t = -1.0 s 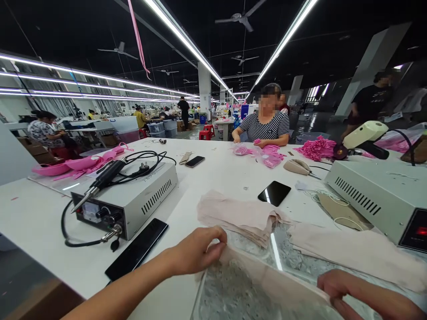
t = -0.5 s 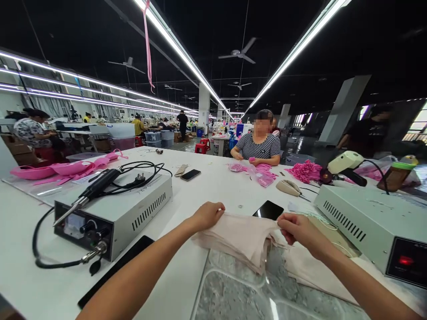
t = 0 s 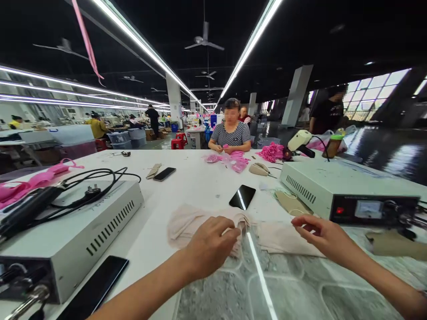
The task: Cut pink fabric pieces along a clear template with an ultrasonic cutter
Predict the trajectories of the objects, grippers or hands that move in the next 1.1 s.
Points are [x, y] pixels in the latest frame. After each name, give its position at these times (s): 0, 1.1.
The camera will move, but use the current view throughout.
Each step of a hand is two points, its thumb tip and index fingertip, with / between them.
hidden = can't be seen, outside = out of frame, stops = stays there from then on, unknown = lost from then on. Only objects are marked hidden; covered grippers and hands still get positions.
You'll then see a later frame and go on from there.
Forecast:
pale pink fabric piece: [204, 222] [219, 223]
pale pink fabric piece: [286, 237] [372, 245]
left hand: [230, 240]/[237, 237] [296, 268]/[300, 273]
right hand: [295, 228]/[295, 231] [316, 261]/[313, 252]

